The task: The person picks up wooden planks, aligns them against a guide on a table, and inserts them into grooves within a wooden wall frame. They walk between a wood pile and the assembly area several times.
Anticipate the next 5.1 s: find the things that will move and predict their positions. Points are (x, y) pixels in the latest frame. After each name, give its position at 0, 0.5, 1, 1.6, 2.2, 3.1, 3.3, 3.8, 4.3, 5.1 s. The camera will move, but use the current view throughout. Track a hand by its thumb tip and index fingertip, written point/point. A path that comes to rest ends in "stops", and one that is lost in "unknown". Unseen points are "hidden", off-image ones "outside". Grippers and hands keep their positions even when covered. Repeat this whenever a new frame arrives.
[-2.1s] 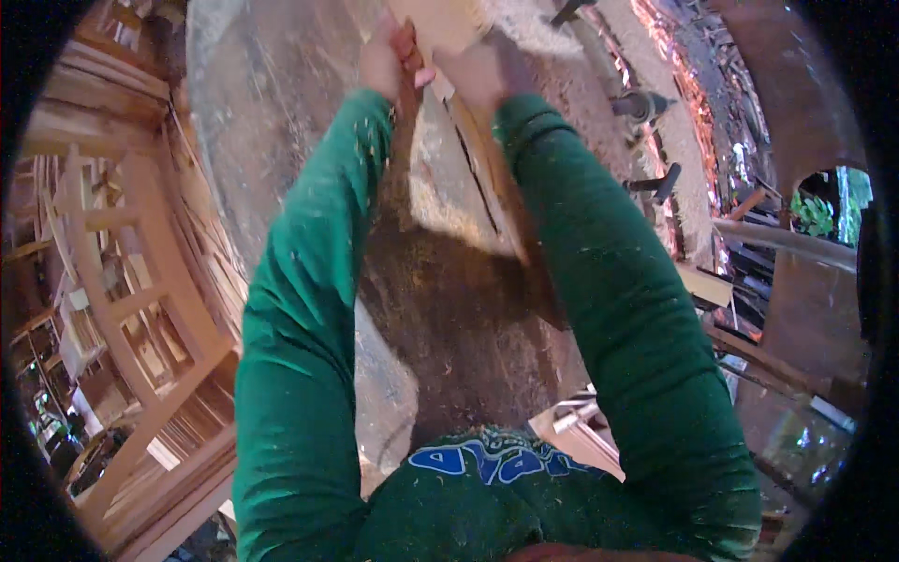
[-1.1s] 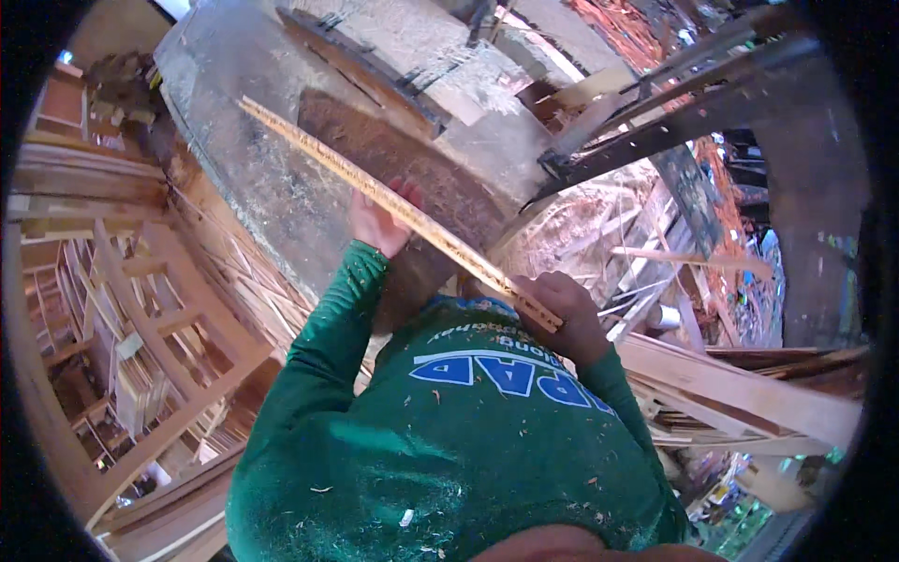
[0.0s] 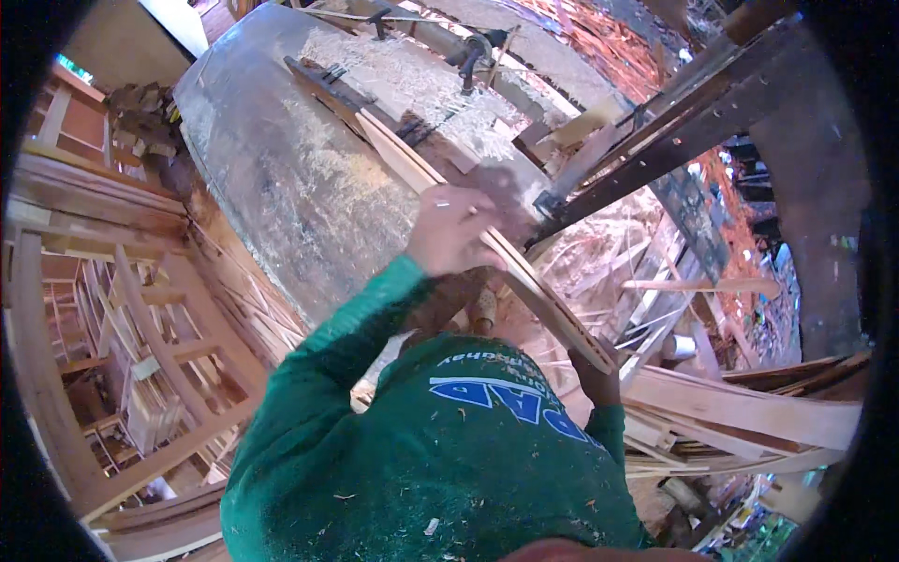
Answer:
pale pinkish wooden plank: (492, 246) (455, 214) (427, 200) (394, 143) (382, 109) (324, 73) (322, 72) (406, 231) (382, 298) (364, 475)
left hand: (496, 255)/(490, 211) (406, 178)/(429, 181) (374, 153)/(398, 155) (348, 120)/(371, 128) (334, 100)/(352, 114) (299, 117)/(314, 116) (315, 162)/(329, 158) (397, 253)/(409, 247) (416, 361)/(363, 340) (419, 538)/(380, 541)
right hand: (572, 355)/(578, 336) (561, 326)/(561, 306) (530, 298)/(525, 278) (420, 182)/(422, 148) (355, 121)/(358, 105) (319, 85)/(324, 77) (332, 98)/(327, 88) (536, 267)/(534, 256) (518, 379)/(516, 368) (475, 456)/(486, 443)

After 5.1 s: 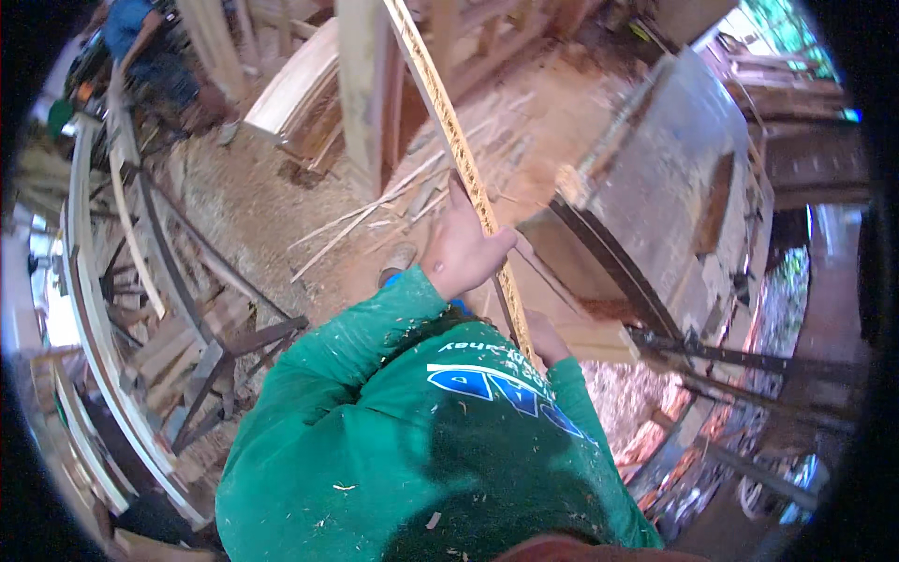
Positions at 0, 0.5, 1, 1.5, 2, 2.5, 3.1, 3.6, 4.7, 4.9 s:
pale pinkish wooden plank: (471, 183) (342, 200) (317, 106) (298, 77) (303, 73) (303, 73) (303, 73) hidden hidden hidden
left hand: (501, 234)/(465, 182) (333, 178)/(336, 182) (274, 145)/(292, 141) (246, 118)/(256, 120) (278, 155)/(276, 157) (358, 170)/(359, 172) (404, 220)/(403, 215) (508, 283)/(515, 280) (573, 354)/(578, 348) (562, 374)/(566, 370)
right hand: (517, 306)/(512, 319) (406, 233)/(417, 255) (329, 123)/(351, 136) (340, 149)/(347, 155) (416, 245)/(417, 253) (430, 222)/(428, 229) (447, 379)/(445, 384) (403, 378)/(398, 381) (450, 385)/(439, 381) (460, 389)/(447, 389)

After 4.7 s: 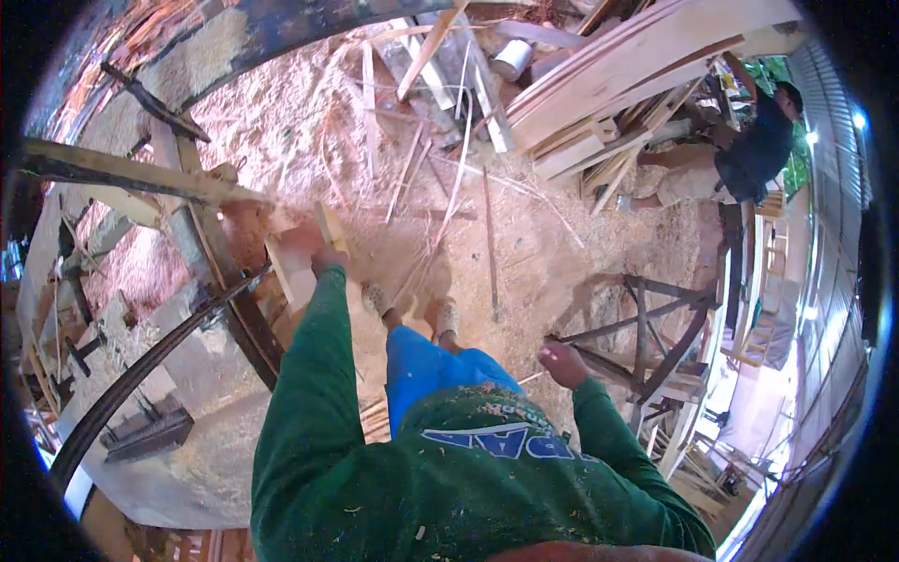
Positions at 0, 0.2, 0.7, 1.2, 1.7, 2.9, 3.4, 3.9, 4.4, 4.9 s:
yellowish wooden plank: (295, 267) (307, 252) (423, 324) (396, 378) (285, 385) (214, 409) (196, 407) (189, 415) (181, 413) (173, 419)
left hand: (345, 254)/(330, 253) (385, 258)/(372, 252) (354, 488)/(314, 458) (295, 487)/(277, 473) (189, 435)/(166, 428) (174, 444)/(175, 417) (166, 439)/(172, 412) (157, 451)/(158, 423) (149, 458)/(146, 425) (134, 467)/(132, 439)
right hand: (540, 357)/(541, 356) (525, 335)/(528, 328) (568, 213)/(531, 225) (576, 288)/(560, 248) (472, 360)/(459, 338) (328, 392)/(303, 389) (304, 392)/(289, 385) (280, 406)/(264, 396) (257, 414)/(240, 402) (234, 423)/(207, 404)

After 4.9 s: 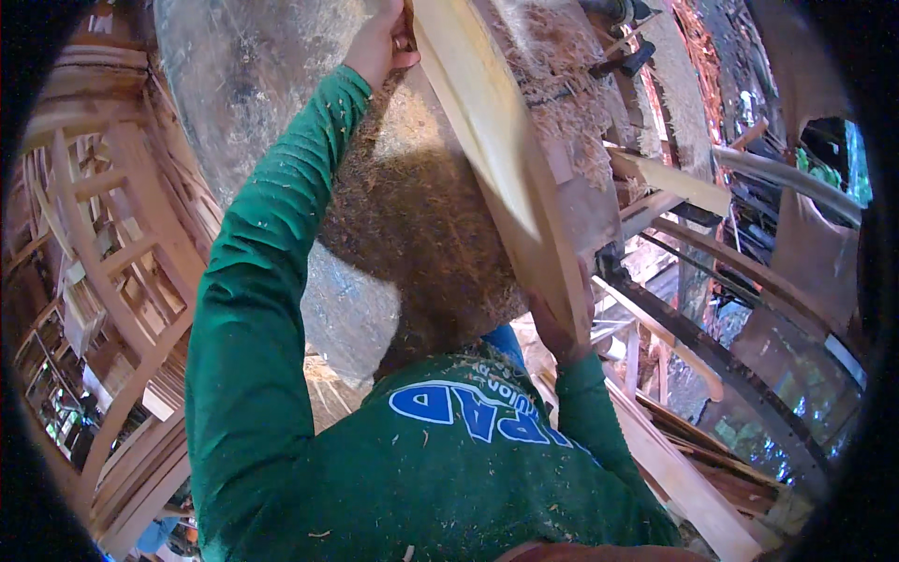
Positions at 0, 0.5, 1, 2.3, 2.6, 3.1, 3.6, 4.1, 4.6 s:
yellowish wooden plank: (499, 148) (494, 117) (483, 54) (469, 50) (432, 71) hidden hidden hidden hidden
left hand: outside/(432, 3) outside (490, 109)/(488, 108) outside/(412, 34) outside/(410, 2) outside outside outside outside
right hand: (532, 286)/(553, 255) (531, 256)/(536, 233) (534, 206)/(549, 186) (431, 45)/(443, 16) (421, 32)/(432, 0) (412, 7)/outside outside outside outside

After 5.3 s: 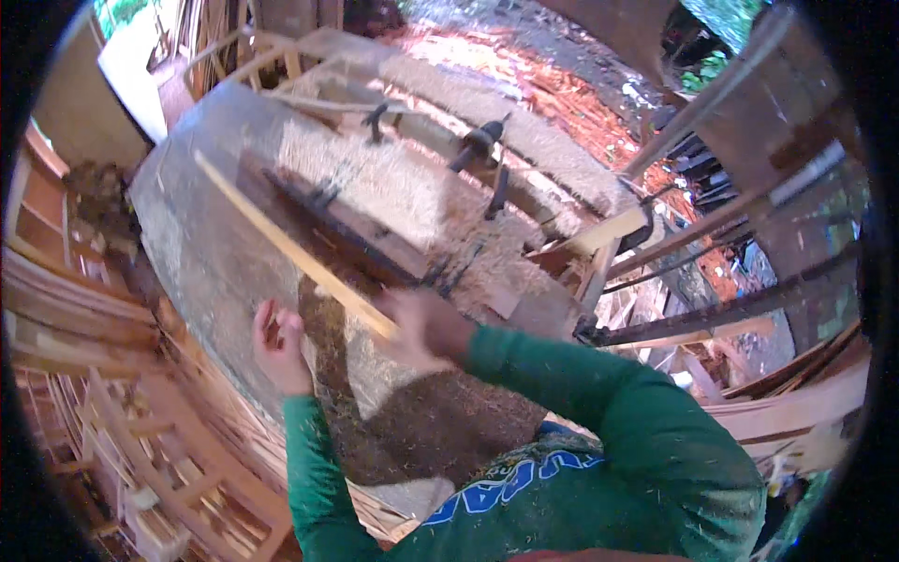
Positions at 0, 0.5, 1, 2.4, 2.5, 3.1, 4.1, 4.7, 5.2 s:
yellowish wooden plank: (298, 253) (541, 357) (494, 374) (498, 374) (497, 374) (472, 338) (464, 327) (454, 313) (441, 299)
left hand: (299, 312)/(272, 296) (512, 387)/(461, 342) (357, 352)/(400, 288) (405, 324)/(417, 309) (402, 323)/(414, 308) (398, 303)/(419, 293) (367, 271)/(393, 277) (341, 251)/(368, 255) (326, 232)/(351, 232)
right hand: (380, 341)/(385, 320) (632, 380)/(641, 361) (617, 454)/(631, 414) (607, 446)/(601, 421) (606, 446)/(600, 420) (592, 427)/(588, 407) (572, 408)/(565, 389) (545, 392)/(546, 374) (522, 376)/(521, 353)

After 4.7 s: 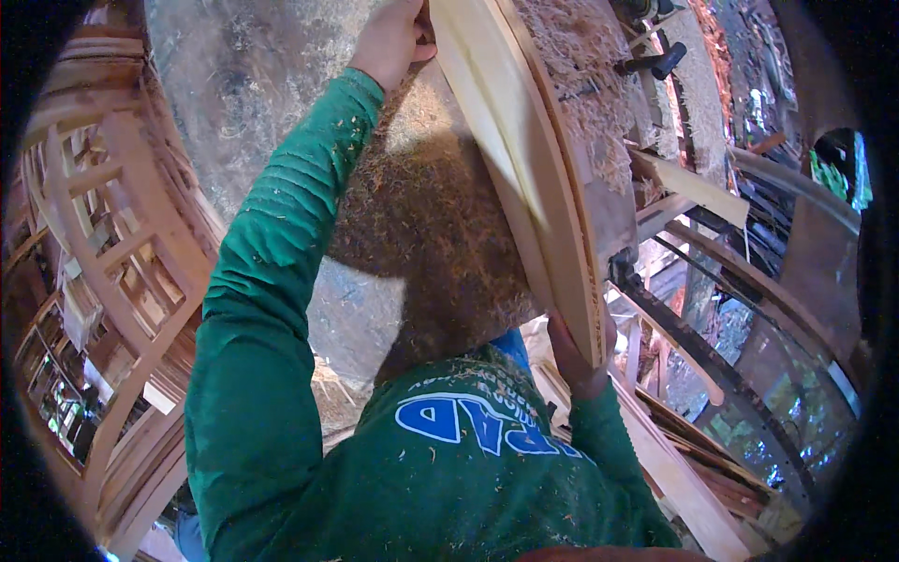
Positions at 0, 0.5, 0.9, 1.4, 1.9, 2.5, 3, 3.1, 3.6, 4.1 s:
yellowish wooden plank: (523, 148) (520, 119) (510, 88) (505, 63) (502, 52) (500, 33) (446, 51) (442, 51) hidden hidden
left hand: outside/(444, 6) outside outside (492, 114)/(491, 98) (475, 57)/(484, 85) outside/(443, 31) outside outside outside outside
right hand: (554, 310)/(567, 290) (546, 278)/(562, 250) (541, 238)/(552, 217) (528, 199)/(534, 183) (510, 144)/(520, 126) (471, 69)/(484, 41) (438, 10)/outside (434, 2)/outside outside outside

